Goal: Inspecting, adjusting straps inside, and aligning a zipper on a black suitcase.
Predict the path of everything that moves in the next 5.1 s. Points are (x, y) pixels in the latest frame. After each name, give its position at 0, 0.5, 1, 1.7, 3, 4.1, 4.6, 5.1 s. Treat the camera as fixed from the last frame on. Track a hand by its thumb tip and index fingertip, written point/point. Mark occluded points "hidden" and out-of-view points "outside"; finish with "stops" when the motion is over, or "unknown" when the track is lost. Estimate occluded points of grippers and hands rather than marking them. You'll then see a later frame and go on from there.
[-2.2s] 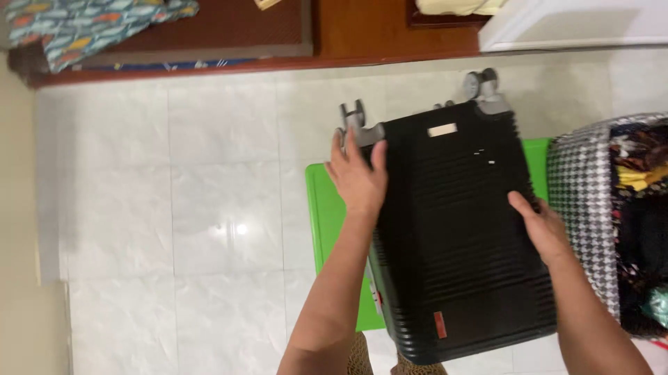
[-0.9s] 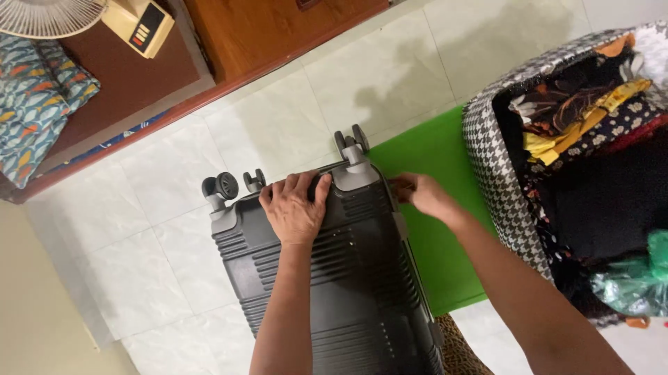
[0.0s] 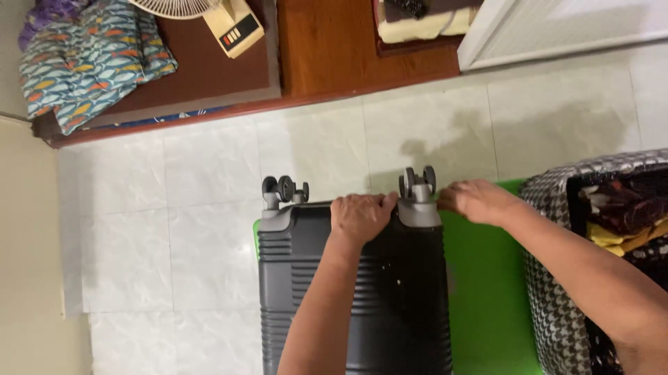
black hard-shell suitcase: (353, 302) (357, 293) (358, 283) (370, 303) (374, 293) (405, 307) (364, 307) (368, 286)
left hand: (394, 195)/(385, 202) (390, 196)/(381, 208) (393, 190)/(388, 201) (379, 194)/(378, 198) (326, 174)/(333, 177) (307, 304)/(324, 293) (278, 264)/(276, 252) (308, 234)/(310, 223)
right hand: (444, 206)/(444, 201) (426, 191)/(419, 182) (384, 155)/(374, 152) (376, 182)/(379, 178) (381, 176)/(389, 183) (422, 227)/(442, 204) (301, 249)/(301, 220) (294, 242)/(299, 217)

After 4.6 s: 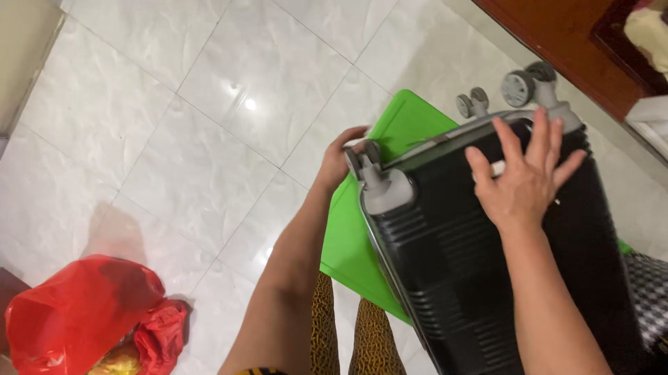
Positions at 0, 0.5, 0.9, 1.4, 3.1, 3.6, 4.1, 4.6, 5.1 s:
black hard-shell suitcase: (501, 260) (494, 241) (499, 238) (501, 237) (492, 217) (485, 222) (490, 220) (499, 230) (518, 225)
left hand: (368, 144)/(367, 129) (423, 141)/(435, 133) (411, 135)/(424, 125) (372, 140)/(372, 136) (375, 190)/(384, 185) (367, 219)/(380, 209) (359, 223)/(372, 216) (374, 232)/(380, 223) (381, 231)/(381, 220)
right hand: (470, 159)/(496, 130) (477, 146)/(500, 125) (485, 136)/(505, 115) (487, 124)/(512, 98) (407, 103)/(457, 63) (392, 184)/(423, 129) (420, 146)/(439, 95) (454, 205)/(483, 164) (563, 242)/(625, 223)

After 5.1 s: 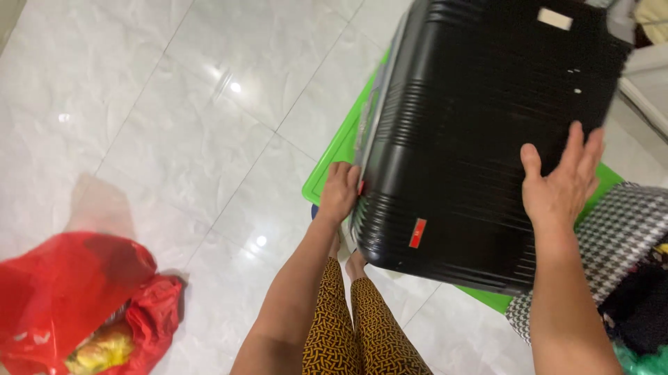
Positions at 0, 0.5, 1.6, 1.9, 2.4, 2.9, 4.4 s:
black hard-shell suitcase: (485, 146) (481, 139) (613, 205) (622, 238) outside outside outside
left hand: (359, 176)/(359, 168) (359, 162)/(355, 169) (421, 175)/(416, 173) (407, 180)/(401, 209) (403, 148)/(396, 152) (448, 129)/(432, 140) outside
right hand: (525, 149)/(579, 126) (567, 205)/(539, 203) outside outside outside (633, 307)/outside outside

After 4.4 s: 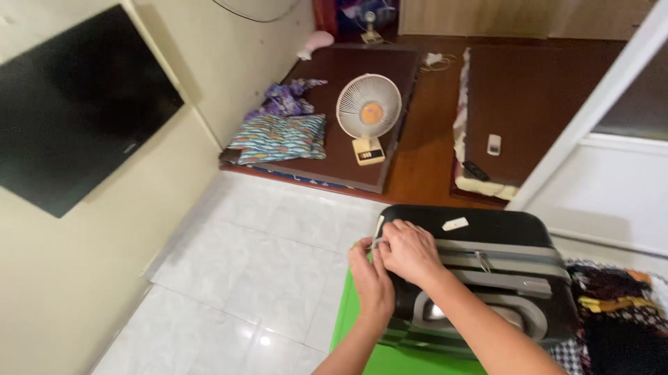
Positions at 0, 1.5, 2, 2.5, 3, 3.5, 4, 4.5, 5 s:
black hard-shell suitcase: (472, 279) (477, 285) (456, 273) (479, 292) (481, 295) (480, 288) (480, 283) (471, 283) (462, 286)
left hand: (374, 249)/(370, 240) (394, 241)/(393, 232) (389, 238)/(382, 231) (381, 244)/(374, 238) (381, 246)/(375, 243) (383, 248)/(375, 245) (384, 242)/(376, 241) (377, 230)/(374, 230) (412, 229)/(397, 217)
right hand: (383, 245)/(390, 243) (402, 239)/(396, 235) (393, 229)/(385, 231) (379, 226)/(377, 226) (380, 231)/(379, 229) (376, 236)/(374, 232) (449, 249)/(447, 245) (477, 257)/(469, 253) (472, 270)/(459, 265)

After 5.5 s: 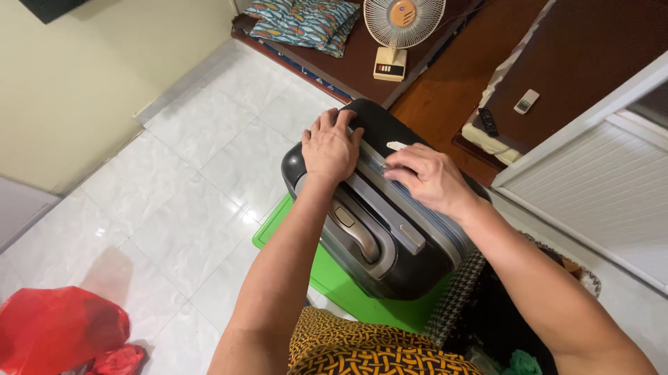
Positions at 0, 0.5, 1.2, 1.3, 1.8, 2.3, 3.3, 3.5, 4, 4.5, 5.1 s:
black hard-shell suitcase: (384, 198) (383, 199) (395, 212) (389, 209) (385, 200) (384, 203) (381, 200) (386, 200) (376, 189) (375, 185) (373, 180)
left hand: (359, 131)/(350, 113) (363, 133)/(353, 115) (367, 140)/(359, 111) (364, 141)/(357, 112) (357, 197)/(367, 169) (358, 191)/(358, 167) (374, 152)/(366, 123) (383, 159)/(376, 131) (369, 164)/(360, 124) (370, 157)/(366, 129) (372, 151)/(360, 127)
right hand: (386, 174)/(392, 165) (423, 164)/(422, 153) (418, 192)/(436, 160) (418, 191)/(436, 162) (437, 181)/(452, 160) (446, 174)/(472, 163) (440, 154)/(468, 133) (430, 138)/(452, 123) (435, 144)/(462, 138) (437, 143)/(464, 130) (437, 140)/(462, 128)

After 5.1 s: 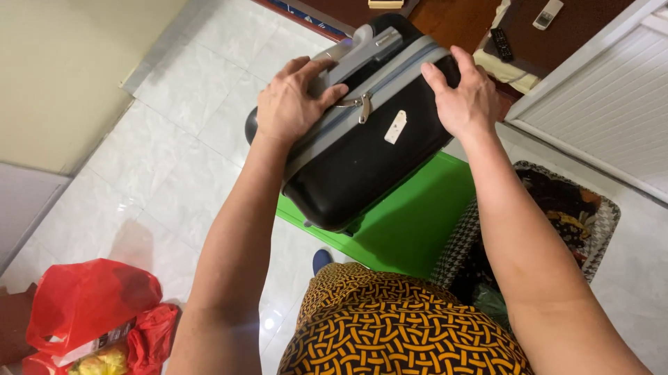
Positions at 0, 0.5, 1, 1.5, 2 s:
black hard-shell suitcase: (355, 125) (357, 121) (365, 131) (377, 132) (370, 139)
left hand: (346, 90)/(331, 63) (347, 84)/(330, 58) (354, 94)/(343, 60) (389, 81)/(369, 38) (382, 92)/(365, 49)
right hand: (424, 68)/(456, 48) (427, 63)/(459, 42) (438, 93)/(471, 63) (466, 110)/(500, 80) (420, 118)/(448, 93)

